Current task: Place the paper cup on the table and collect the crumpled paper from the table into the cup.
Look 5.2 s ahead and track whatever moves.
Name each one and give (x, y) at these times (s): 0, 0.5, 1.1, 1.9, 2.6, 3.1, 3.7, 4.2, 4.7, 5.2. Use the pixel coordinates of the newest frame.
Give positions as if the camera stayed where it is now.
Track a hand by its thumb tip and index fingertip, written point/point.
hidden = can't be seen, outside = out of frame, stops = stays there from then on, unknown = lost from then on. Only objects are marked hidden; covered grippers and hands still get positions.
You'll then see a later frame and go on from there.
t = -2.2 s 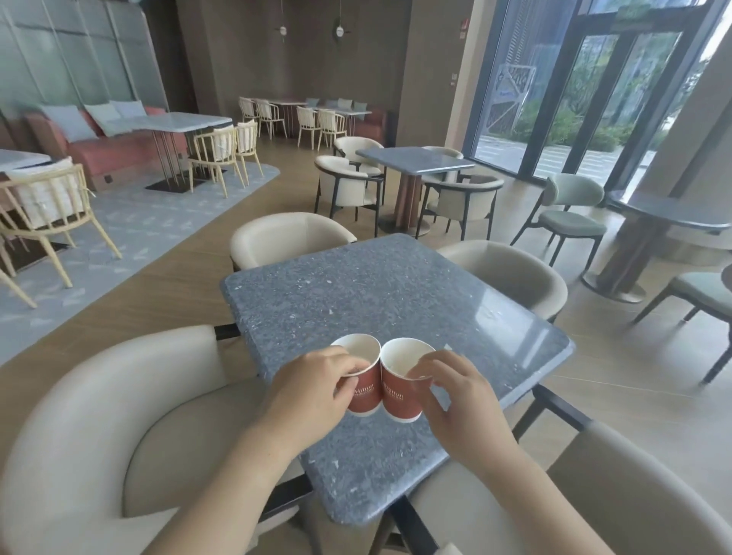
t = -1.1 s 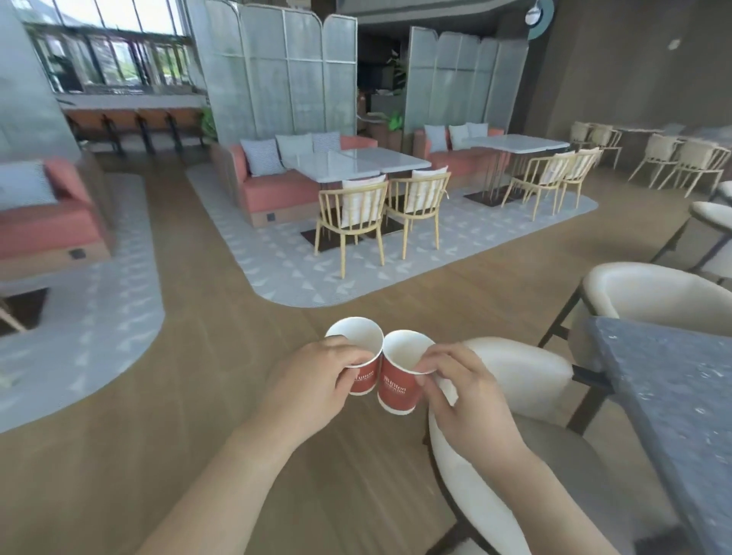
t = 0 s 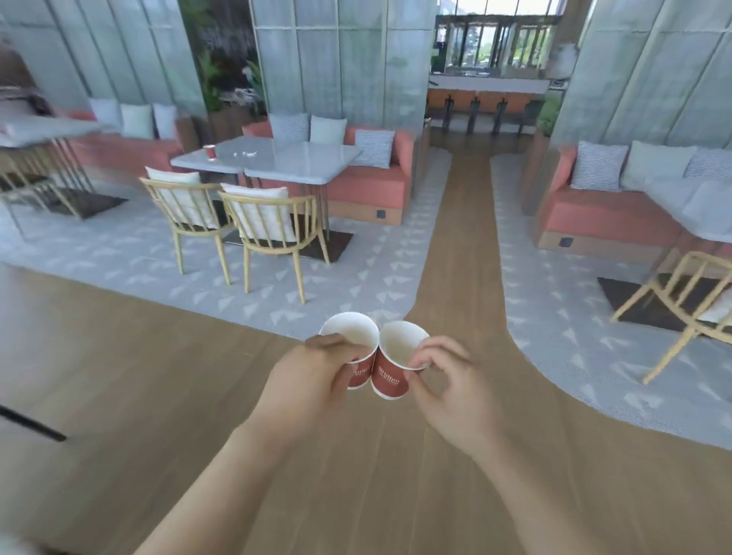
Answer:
red paper cup: (352, 348) (237, 246) (234, 212) (179, 176) (121, 154) (99, 144) (80, 132) (116, 122) (156, 121) (182, 124)
red paper cup: (397, 359) (270, 248) (256, 213) (196, 174) (136, 153) (113, 144) (95, 136) (128, 125) (161, 125) (183, 128)
left hand: (343, 365)/(374, 360) (232, 256)/(251, 247) (231, 214)/(242, 210) (176, 172)/(182, 170) (118, 152)/(123, 150) (96, 142)/(101, 141) (77, 130)/(81, 129) (112, 120)/(116, 120) (151, 119)/(153, 121) (177, 122)/(179, 123)
right hand: (411, 373)/(414, 372) (278, 256)/(279, 252) (258, 216)/(261, 212) (196, 173)/(198, 171) (136, 153)/(138, 151) (113, 142)/(114, 141) (94, 135)/(96, 134) (124, 125)/(126, 124) (156, 124)/(156, 122) (176, 125)/(175, 124)

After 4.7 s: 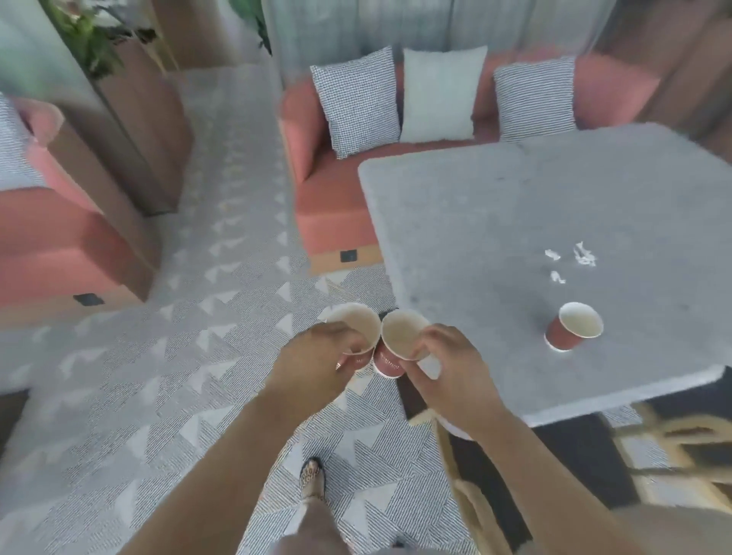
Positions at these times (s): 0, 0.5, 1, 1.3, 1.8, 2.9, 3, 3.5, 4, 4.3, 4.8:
red paper cup: (356, 333) (407, 268) (479, 246) (500, 246) (523, 249) stops
red paper cup: (400, 341) (438, 292) (506, 272) (526, 269) (541, 275) (535, 277) stops
large crumpled paper strip: (584, 255) (584, 255) (584, 255) (584, 255) (584, 255) (584, 255) (584, 255) (586, 255) (566, 254) (561, 234) (537, 231)
small crumpled paper wad: (557, 277) (557, 277) (557, 277) (557, 277) (557, 277) (563, 277) (570, 274) (559, 261) hidden hidden hidden
left hand: (361, 353)/(365, 351) (401, 274)/(410, 272) (466, 245)/(472, 248) (488, 241)/(494, 245) (511, 247)/(517, 247) (550, 254)/(560, 261) (556, 251)/(566, 259) (575, 253)/(598, 247) (561, 249)/(562, 248) (553, 233)/(561, 230) (524, 227)/(549, 227)
right hand: (406, 364)/(414, 362) (433, 301)/(438, 298) (498, 266)/(503, 272) (518, 259)/(521, 265) (524, 255)/(536, 259) (559, 276)/(557, 271) (567, 274)/(562, 268) (565, 261)/(602, 254) (568, 257)/(569, 255) (565, 238)/(565, 232) (539, 235)/(547, 230)

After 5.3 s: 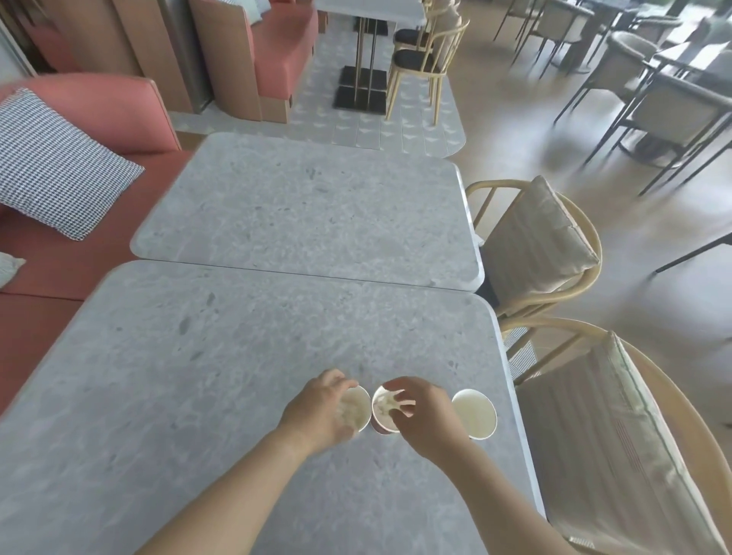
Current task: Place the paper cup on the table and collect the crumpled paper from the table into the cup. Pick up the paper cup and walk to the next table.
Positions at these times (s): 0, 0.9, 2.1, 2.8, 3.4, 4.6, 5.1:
red paper cup: (353, 409) (457, 378) (469, 410) (536, 431) outside hidden hidden
red paper cup: (388, 412) hidden (382, 397) (470, 440) outside hidden hidden
red paper cup: (472, 414) (472, 414) (465, 433) (514, 462) outside hidden hidden
left hand: (358, 424)/(359, 379) (477, 401)/(462, 339) (425, 428)/(420, 390) (471, 439)/(496, 426) outside unknown
right hand: (396, 408)/(382, 387) (486, 417)/(486, 385) (478, 439)/(468, 422) (551, 467)/(540, 451) outside unknown

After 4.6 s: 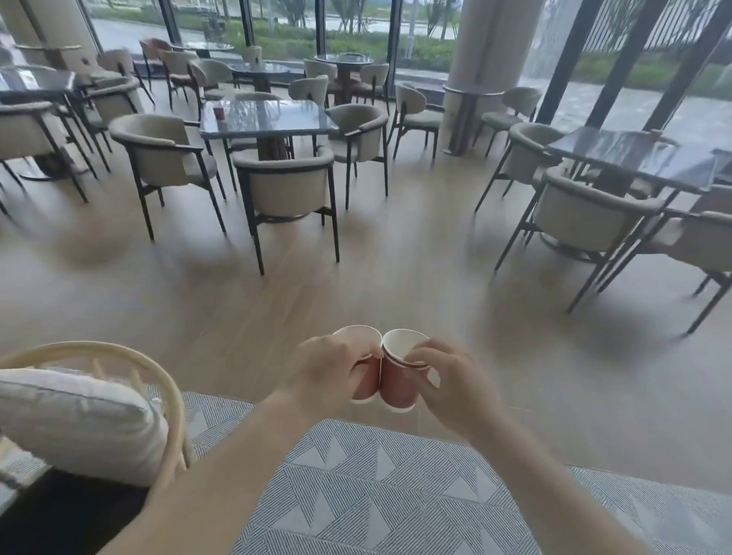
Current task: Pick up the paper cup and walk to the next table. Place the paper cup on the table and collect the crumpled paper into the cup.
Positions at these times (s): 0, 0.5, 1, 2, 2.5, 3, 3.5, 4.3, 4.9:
red paper cup: (403, 346) (391, 287) (310, 206) (206, 138) (183, 113) (191, 94) (206, 91) (226, 95) (228, 102)
red paper cup: (363, 364) (362, 302) (287, 216) (194, 144) (169, 118) (177, 96) (193, 92) (212, 92) (215, 102)
red paper cup: (399, 385) (391, 313) (311, 222) (210, 144) (182, 118) (188, 98) (200, 93) (218, 95) (222, 102)
left hand: (363, 365)/(379, 352) (364, 295)/(374, 286) (284, 214)/(294, 206) (190, 140)/(196, 134) (165, 114)/(170, 110) (174, 94)/(179, 91) (191, 90)/(195, 88) (207, 92)/(210, 91) (213, 98)/(214, 98)
right hand: (407, 368)/(402, 364) (395, 297)/(390, 295) (315, 209)/(311, 210) (211, 139)/(208, 139) (186, 114)/(183, 113) (193, 97)/(190, 95) (203, 93)/(203, 92) (221, 95)/(222, 95) (224, 102)/(225, 102)

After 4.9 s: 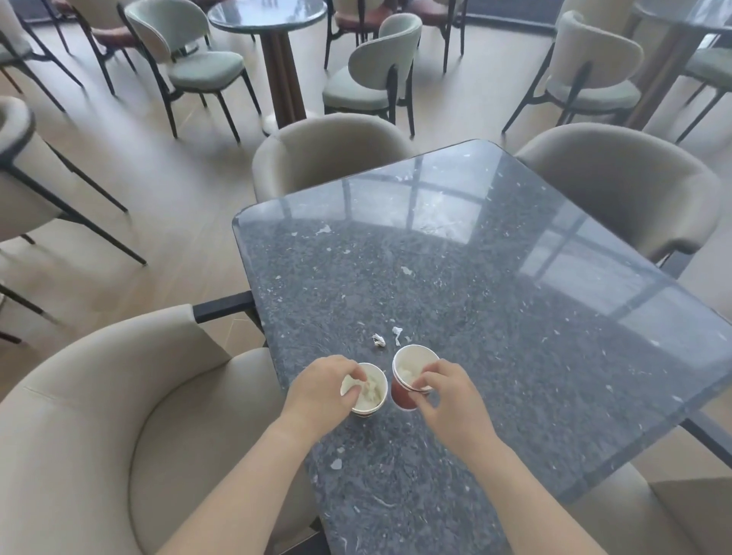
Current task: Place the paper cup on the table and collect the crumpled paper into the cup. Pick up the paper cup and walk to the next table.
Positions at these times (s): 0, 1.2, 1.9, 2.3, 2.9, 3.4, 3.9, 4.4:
red paper cup: (414, 366) (403, 372) (403, 372) (403, 372) (411, 370) (435, 372) outside hidden
red paper cup: (365, 387) (365, 387) (365, 387) (365, 387) (367, 380) (385, 370) outside hidden
red paper cup: (403, 396) hidden hidden (397, 394) (405, 396) (423, 413) outside hidden
red paper cup: (365, 413) hidden hidden hidden (370, 407) (388, 406) outside outside
crumpled paper scrap: (379, 340) (382, 344) (365, 361) hidden hidden hidden hidden hidden
twisted paper scrap: (398, 334) (398, 335) (387, 354) (400, 370) hidden hidden hidden hidden
left hand: (358, 382)/(364, 378) (382, 345)/(385, 335) (360, 358)/(364, 359) (354, 378)/(360, 375) (373, 404)/(378, 397) (384, 393)/(394, 388) outside unknown
right hand: (412, 393)/(414, 391) (398, 343)/(394, 332) (382, 355)/(380, 353) (399, 376)/(389, 365) (412, 398)/(405, 392) (434, 397)/(427, 395) outside unknown

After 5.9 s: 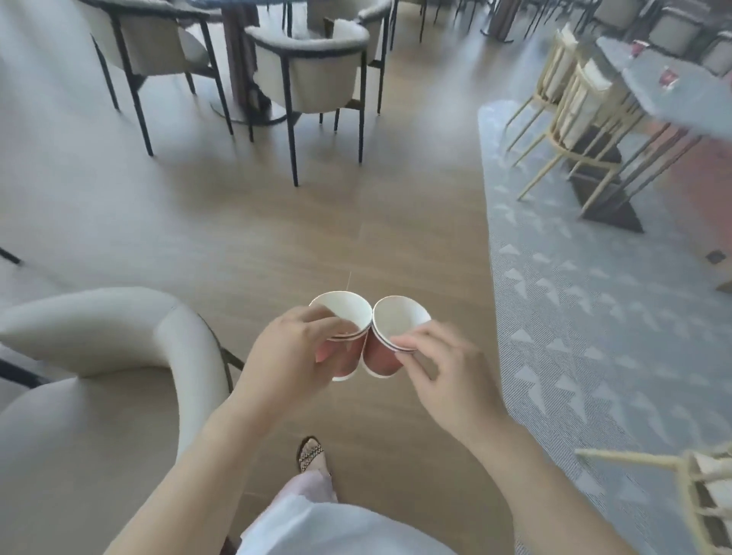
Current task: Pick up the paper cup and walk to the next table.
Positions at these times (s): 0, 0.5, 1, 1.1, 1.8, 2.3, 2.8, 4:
red paper cup: (399, 320) (327, 139) (261, 27) (238, 13) outside outside outside outside
red paper cup: (342, 315) (292, 155) (233, 41) (210, 27) outside outside outside outside
red paper cup: (382, 357) (322, 180) (262, 64) (239, 50) outside outside outside outside
red paper cup: (344, 357) (297, 180) (244, 58) (223, 44) outside outside outside outside
left hand: (337, 350)/(355, 335) (295, 175)/(304, 165) (243, 48)/(246, 51) (222, 34)/(225, 39) outside outside outside outside
right hand: (404, 353)/(396, 342) (338, 175)/(331, 168) (273, 65)/(267, 57) (251, 53)/(244, 46) outside outside outside outside

